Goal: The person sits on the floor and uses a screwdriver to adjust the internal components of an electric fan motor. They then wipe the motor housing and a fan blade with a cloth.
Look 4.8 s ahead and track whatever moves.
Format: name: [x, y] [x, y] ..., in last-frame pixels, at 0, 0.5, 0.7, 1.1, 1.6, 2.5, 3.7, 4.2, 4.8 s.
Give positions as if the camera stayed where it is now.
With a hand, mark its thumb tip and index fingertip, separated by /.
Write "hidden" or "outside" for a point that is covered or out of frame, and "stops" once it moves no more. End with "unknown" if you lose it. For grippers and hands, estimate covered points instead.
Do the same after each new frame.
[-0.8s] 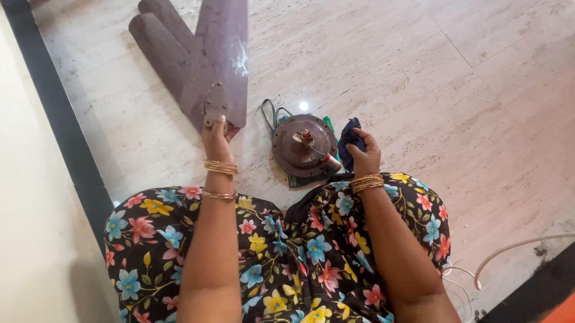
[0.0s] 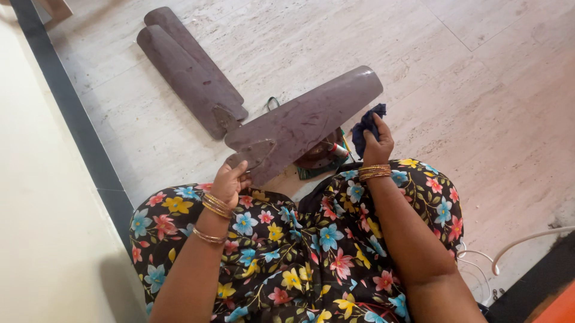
maroon fan blade: [304, 121] [305, 124] [308, 123] [307, 122] [303, 122] [318, 121] [289, 128] [282, 132] [283, 117]
dark blue cloth: [367, 127] [277, 163] [305, 131] [271, 161] [338, 112] [292, 117] [328, 101] [275, 128] [286, 120]
left hand: [245, 161]/[246, 156] [242, 159]/[245, 155] [243, 157]/[246, 154] [234, 150]/[243, 151] [244, 149]/[248, 149] [265, 164]/[263, 151] [191, 146]/[196, 146] [186, 149]/[193, 145] [183, 146]/[190, 137]
right hand: [366, 131]/[374, 114] [270, 206]/[273, 174] [293, 164]/[302, 144] [264, 206]/[264, 174] [319, 126]/[332, 115] [286, 154]/[287, 125] [318, 126]/[323, 114] [277, 158]/[272, 141] [283, 150]/[284, 139]

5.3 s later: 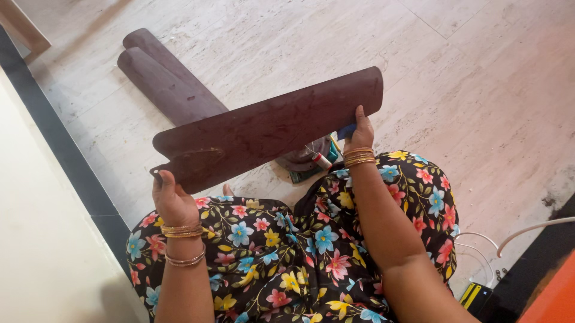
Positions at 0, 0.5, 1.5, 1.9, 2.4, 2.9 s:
maroon fan blade: [268, 127] [285, 121] [272, 113] [278, 128] [281, 125] [276, 128]
dark blue cloth: [346, 131] [360, 127] [388, 111] [354, 105] [228, 163] [288, 121]
left hand: [160, 173]/[167, 165] [142, 166]/[169, 156] [184, 165]/[199, 152] [202, 163]/[214, 155] [214, 164]/[221, 156] [208, 163]/[225, 155]
right hand: [361, 108]/[356, 102] [368, 112]/[372, 95] [394, 110]/[398, 104] [359, 107]/[366, 95] [239, 203]/[233, 178] [280, 145]/[286, 126]

